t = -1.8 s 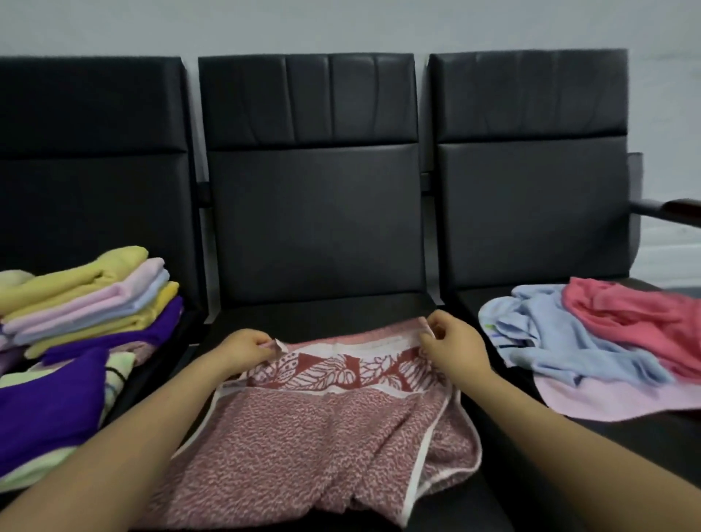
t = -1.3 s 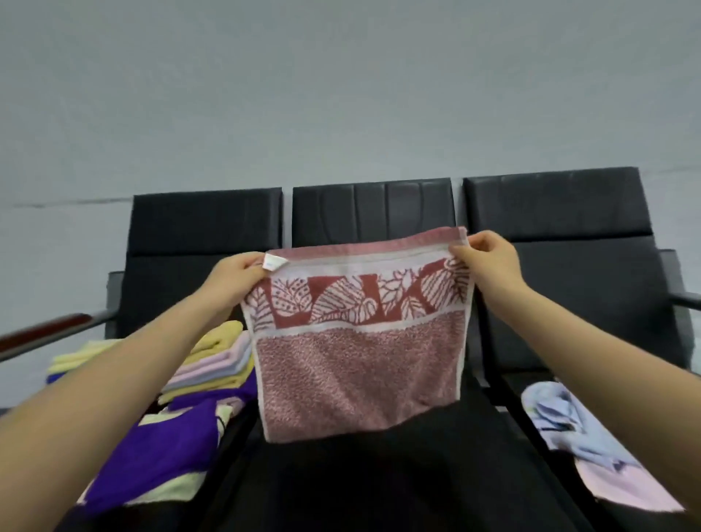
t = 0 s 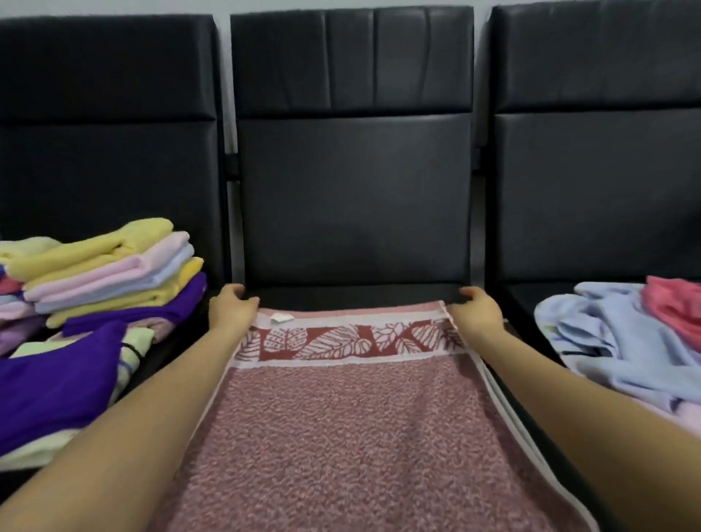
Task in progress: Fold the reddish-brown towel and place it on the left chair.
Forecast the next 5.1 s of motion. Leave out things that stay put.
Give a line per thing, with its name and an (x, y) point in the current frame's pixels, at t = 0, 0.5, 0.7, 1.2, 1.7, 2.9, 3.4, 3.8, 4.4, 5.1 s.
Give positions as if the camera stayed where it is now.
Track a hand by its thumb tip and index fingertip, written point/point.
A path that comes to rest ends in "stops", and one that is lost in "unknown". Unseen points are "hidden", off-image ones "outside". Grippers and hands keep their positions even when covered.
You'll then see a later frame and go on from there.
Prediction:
reddish-brown patterned towel: (350, 428) (353, 433) (353, 448) (347, 475) (344, 460) (383, 500) (388, 435) (389, 445) (360, 434) (323, 440)
left hand: (256, 298)/(241, 290) (251, 379)/(234, 369) (218, 410)/(208, 388) (240, 456)/(225, 421) (346, 523)/(338, 484) (222, 384)/(235, 388) (268, 356)/(257, 341) (275, 381)/(252, 389) (250, 368)/(255, 380) (260, 345)/(282, 348)
right hand: (451, 306)/(458, 294) (455, 391)/(464, 376) (471, 444)/(481, 405) (455, 502)/(452, 458) (379, 488)/(388, 469) (492, 382)/(497, 393) (499, 367)/(512, 349) (508, 420)/(575, 442) (470, 332)/(477, 338) (393, 361)/(390, 364)

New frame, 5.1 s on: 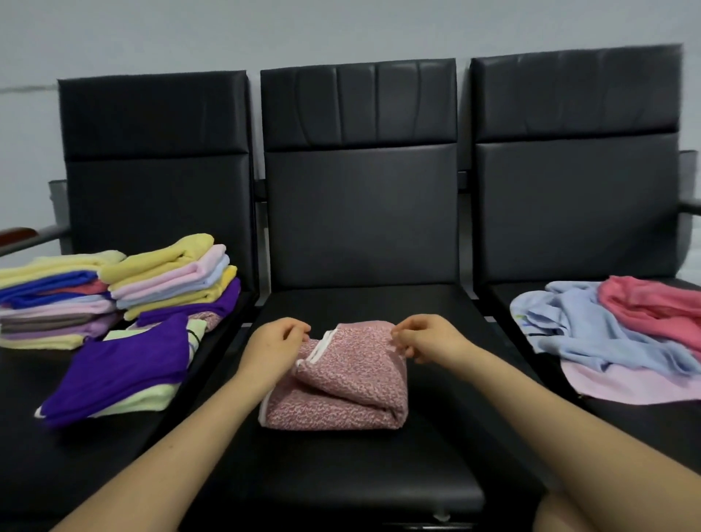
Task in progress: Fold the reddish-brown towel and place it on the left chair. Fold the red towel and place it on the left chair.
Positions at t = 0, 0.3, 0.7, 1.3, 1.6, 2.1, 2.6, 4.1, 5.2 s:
reddish-brown patterned towel: (345, 378) (348, 379) (336, 370) (315, 384) (276, 373) (113, 341) (106, 357) stops
red towel: (655, 308) (655, 308) (655, 308) (655, 308) (655, 308) (655, 308) (655, 308) outside (346, 345)
left hand: (296, 326)/(311, 329) (336, 342)/(316, 347) (325, 336)/(320, 345) (300, 370)/(293, 374) (256, 366)/(258, 371) (80, 327)/(62, 329) (275, 300)/(283, 306) (577, 237)/(586, 243) (271, 324)/(280, 317)
right hand: (392, 336)/(390, 339) (393, 362)/(397, 363) (370, 341)/(374, 334) (325, 358)/(334, 360) (287, 345)/(290, 343) (137, 331)/(160, 324) (339, 323)/(337, 327) outside (424, 328)/(421, 337)

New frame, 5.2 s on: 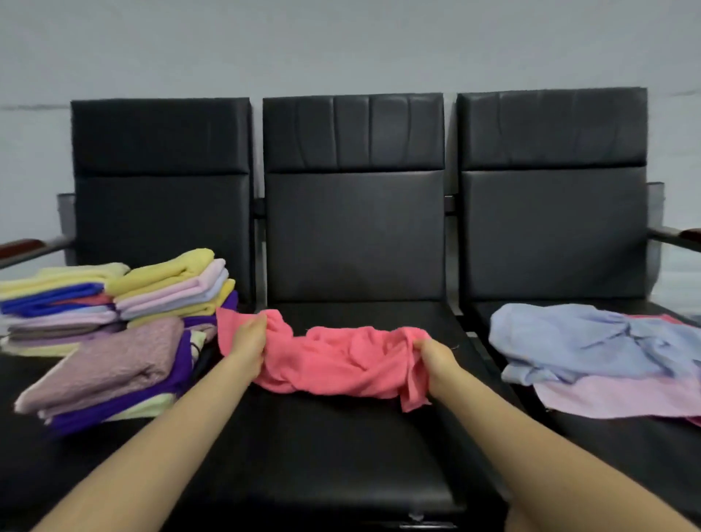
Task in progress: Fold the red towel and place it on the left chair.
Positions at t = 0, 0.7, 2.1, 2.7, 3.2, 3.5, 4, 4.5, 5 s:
red towel: (334, 360) (339, 362) (333, 391) (330, 400) (369, 422) (361, 418) (365, 413) (377, 419) (360, 419)
left hand: (266, 337)/(275, 330) (297, 352)/(304, 356) (280, 374)/(280, 380) (305, 358)/(290, 365) (312, 353)/(322, 353) (282, 343)/(285, 363) (309, 331)/(317, 332) (279, 369)/(280, 373) (278, 339)/(258, 339)
right hand: (408, 344)/(406, 352) (427, 335)/(415, 337) (425, 389)/(451, 359) (385, 392)/(391, 390) (401, 354)/(410, 369) (370, 333)/(381, 349) (362, 322)/(360, 330) (393, 362)/(402, 368) (363, 327)/(377, 326)

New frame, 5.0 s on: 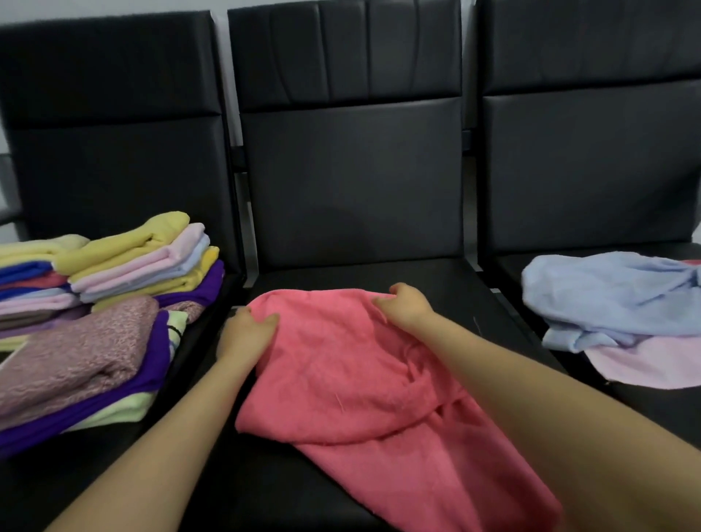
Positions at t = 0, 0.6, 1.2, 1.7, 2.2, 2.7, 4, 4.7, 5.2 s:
red towel: (378, 400) (391, 395) (404, 392) (404, 392) (372, 350) (373, 361) (376, 352) (373, 378) (373, 360)
left hand: (274, 314)/(250, 314) (278, 290)/(279, 294) (327, 293)/(326, 287) (378, 498)/(377, 468) (323, 348)/(318, 356) (376, 421)/(361, 396) (311, 312)/(314, 320) (305, 349)/(302, 360) (279, 289)/(277, 302)
right hand: (375, 294)/(390, 291) (397, 267)/(408, 274) (428, 282)/(426, 279) (411, 402)/(439, 424) (420, 386)/(431, 392) (385, 409)/(415, 401) (462, 328)/(469, 335) (426, 349)/(440, 367) (434, 267)/(435, 278)

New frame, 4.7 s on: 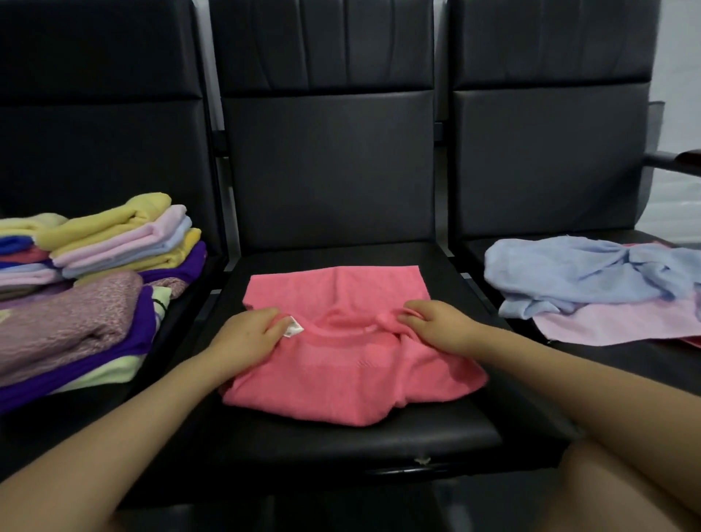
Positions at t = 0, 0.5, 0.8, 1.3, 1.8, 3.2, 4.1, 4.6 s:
red towel: (348, 349) (348, 331) (348, 349) (348, 355) (339, 297) (333, 343) stops
left hand: (285, 318)/(282, 330) (260, 262)/(258, 275) (255, 299)/(253, 304) (261, 312)/(246, 308) (222, 217)/(223, 215) (240, 261)/(240, 262) (302, 353)/(306, 349) (322, 361)/(316, 342)
right hand: (395, 316)/(407, 332) (403, 243)/(404, 254) (403, 285)/(404, 284) (406, 295)/(404, 290) (443, 196)/(435, 193) (405, 254)/(401, 251) (433, 331)/(441, 327) (448, 379)/(463, 374)

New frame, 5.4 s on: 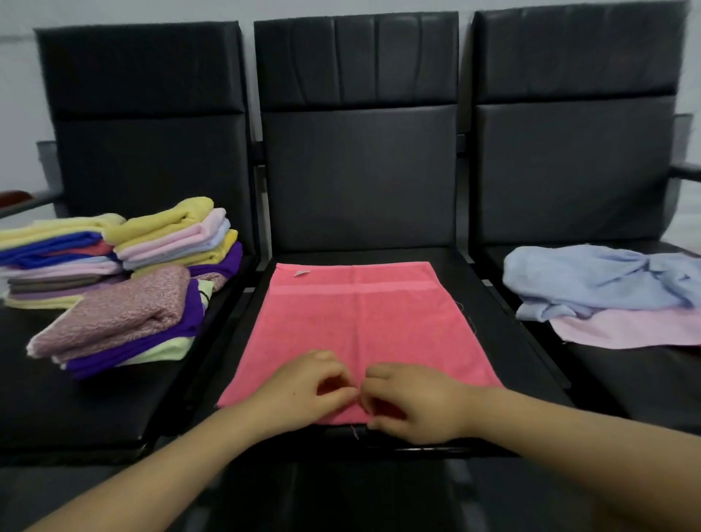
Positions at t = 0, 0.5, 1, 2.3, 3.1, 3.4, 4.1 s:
red towel: (357, 335) (354, 316) (359, 316) (359, 338) (374, 331) (362, 328) (350, 332)
left hand: (357, 391)/(353, 390) (345, 346)/(329, 353) (274, 322)/(282, 329) (272, 294)/(265, 287) (297, 307)/(297, 306) (272, 315)/(269, 311) (337, 304)/(324, 290)
right hand: (368, 422)/(370, 403) (367, 378)/(386, 367) (446, 307)/(443, 321) (445, 292)/(447, 280) (454, 289)/(452, 298) (416, 258)/(409, 263) (386, 317)/(392, 306)

